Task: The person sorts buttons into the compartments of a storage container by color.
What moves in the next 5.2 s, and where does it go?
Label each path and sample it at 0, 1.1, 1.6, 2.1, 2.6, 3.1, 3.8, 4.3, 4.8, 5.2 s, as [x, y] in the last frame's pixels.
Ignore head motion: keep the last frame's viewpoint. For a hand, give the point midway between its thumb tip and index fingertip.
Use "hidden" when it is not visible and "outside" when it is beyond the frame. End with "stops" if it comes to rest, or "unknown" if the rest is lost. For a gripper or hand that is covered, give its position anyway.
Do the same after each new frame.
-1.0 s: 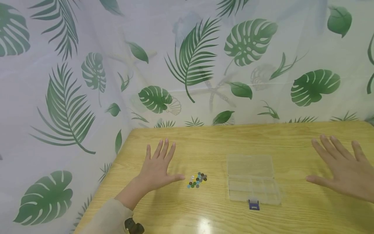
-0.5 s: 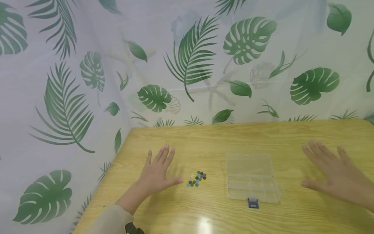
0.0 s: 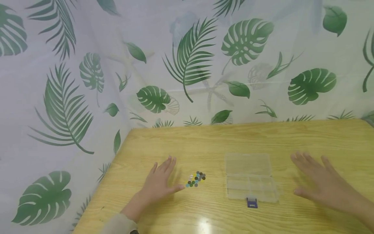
light blue button: [188, 185] [188, 185] [188, 185] [188, 185] [188, 185] [187, 185] [187, 185] [187, 186] [190, 181] [204, 177]
left hand: [186, 167] [193, 177] [195, 179] [194, 182] [195, 181] [194, 182] [194, 182] [193, 183] [195, 177] [208, 174]
right hand: [289, 167] [273, 177] [270, 180] stops

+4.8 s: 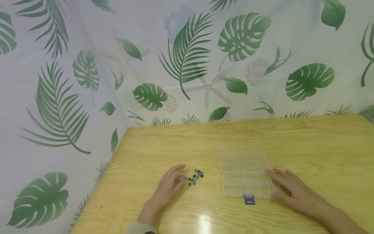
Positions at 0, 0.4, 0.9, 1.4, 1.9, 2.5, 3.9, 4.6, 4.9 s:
light blue button: [188, 179] [201, 175] [218, 172] [233, 173] [256, 173] hidden [268, 184] stops
left hand: [193, 175] [206, 172] [220, 169] [235, 169] [254, 168] [261, 170] [208, 166] [189, 169] [191, 173]

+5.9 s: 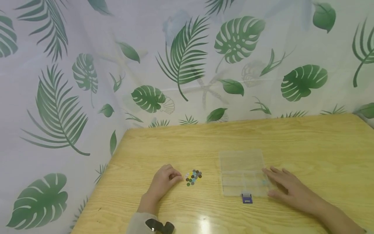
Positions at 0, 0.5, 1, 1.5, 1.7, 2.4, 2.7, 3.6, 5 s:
pale translucent button: [182, 177] [186, 174] [201, 172] [226, 172] [235, 176] [266, 184] hidden hidden hidden
left hand: [188, 172] [193, 171] [205, 169] [227, 169] [236, 171] [263, 178] [264, 180] [230, 171] [192, 179]

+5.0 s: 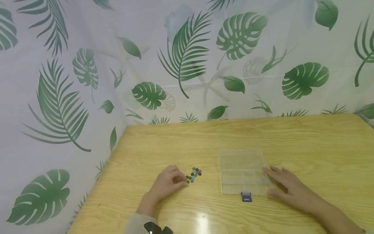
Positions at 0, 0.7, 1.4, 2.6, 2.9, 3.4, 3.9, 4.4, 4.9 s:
dark gray-green button: [188, 182] [190, 181] [190, 181] [220, 184] [220, 183] [221, 183] [219, 184] [226, 179] [243, 176]
left hand: [192, 176] [195, 177] [194, 177] [220, 177] [223, 178] [224, 177] [222, 178] [228, 174] [244, 171]

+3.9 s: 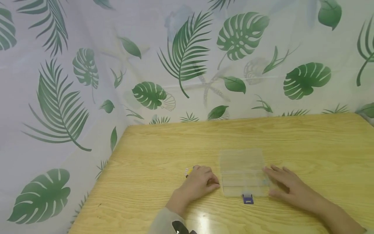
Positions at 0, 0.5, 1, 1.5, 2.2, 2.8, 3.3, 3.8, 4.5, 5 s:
dark gray-green button: [219, 185] [226, 180] [243, 176] [247, 177] [252, 177] stops
left hand: [222, 179] [228, 175] [244, 172] [251, 171] [224, 161] [195, 158] [193, 163] stops

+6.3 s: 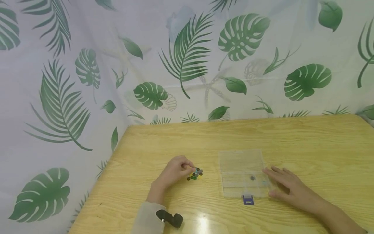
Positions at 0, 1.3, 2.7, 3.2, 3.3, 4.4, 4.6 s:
white button: [195, 168] [250, 183] [252, 192] stops
left hand: [200, 165] [249, 177] [227, 174] [206, 172] [202, 172] [196, 174] [196, 174]

